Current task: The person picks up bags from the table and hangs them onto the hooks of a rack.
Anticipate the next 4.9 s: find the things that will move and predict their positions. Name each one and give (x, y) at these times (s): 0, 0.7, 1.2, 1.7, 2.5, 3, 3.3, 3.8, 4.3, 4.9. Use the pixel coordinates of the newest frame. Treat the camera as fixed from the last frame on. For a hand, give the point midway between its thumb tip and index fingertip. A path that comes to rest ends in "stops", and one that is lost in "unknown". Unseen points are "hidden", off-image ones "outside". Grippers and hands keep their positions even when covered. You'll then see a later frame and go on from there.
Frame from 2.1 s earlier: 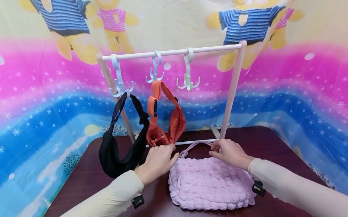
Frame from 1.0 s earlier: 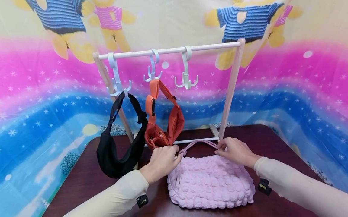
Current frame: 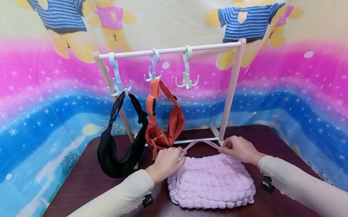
pink puffy quilted handbag: (211, 181) (211, 181) (211, 181) (211, 181) (211, 181) (212, 183) (212, 186) (212, 188) (213, 190) (215, 192)
left hand: (183, 158) (187, 156) (188, 155) (188, 153) (187, 153) (185, 155) (185, 156) (185, 158) (185, 162) (186, 166)
right hand: (223, 151) (226, 151) (227, 151) (228, 150) (226, 150) (225, 153) (225, 156) (226, 159) (227, 163) (227, 165)

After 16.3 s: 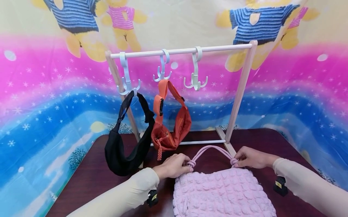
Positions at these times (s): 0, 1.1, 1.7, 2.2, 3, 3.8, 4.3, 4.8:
pink puffy quilted handbag: (222, 195) (221, 194) (221, 192) (221, 192) (220, 190) stops
left hand: (194, 169) (194, 165) (193, 163) (193, 161) (193, 159) (193, 157) stops
right hand: (236, 167) (236, 164) (237, 163) (237, 162) (237, 160) (236, 158) (235, 157) (234, 156)

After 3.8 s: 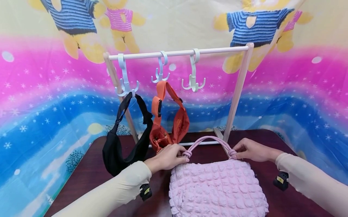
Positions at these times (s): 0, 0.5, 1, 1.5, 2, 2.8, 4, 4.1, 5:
pink puffy quilted handbag: (217, 190) (216, 189) (216, 189) (215, 189) (214, 187) (213, 183) (211, 178) (212, 178) (210, 173)
left hand: (191, 158) (191, 157) (191, 156) (190, 155) (189, 152) (188, 150) (187, 147) (187, 147) (187, 144)
right hand: (234, 158) (233, 158) (232, 156) (231, 155) (231, 152) (231, 149) (231, 144) (231, 144) (231, 140)

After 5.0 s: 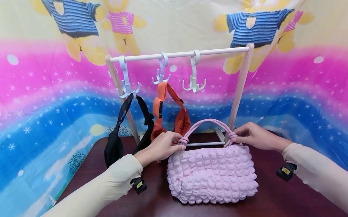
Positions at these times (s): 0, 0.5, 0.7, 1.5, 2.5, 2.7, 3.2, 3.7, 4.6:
pink puffy quilted handbag: (212, 174) (210, 170) (209, 168) (207, 162) (204, 157) (204, 156) (204, 154) (203, 151) (201, 146)
left hand: (188, 144) (187, 142) (187, 141) (185, 138) (184, 134) (183, 133) (183, 129) (182, 126) (180, 118)
right hand: (232, 141) (232, 137) (232, 136) (230, 134) (230, 129) (230, 128) (230, 126) (230, 122) (228, 115)

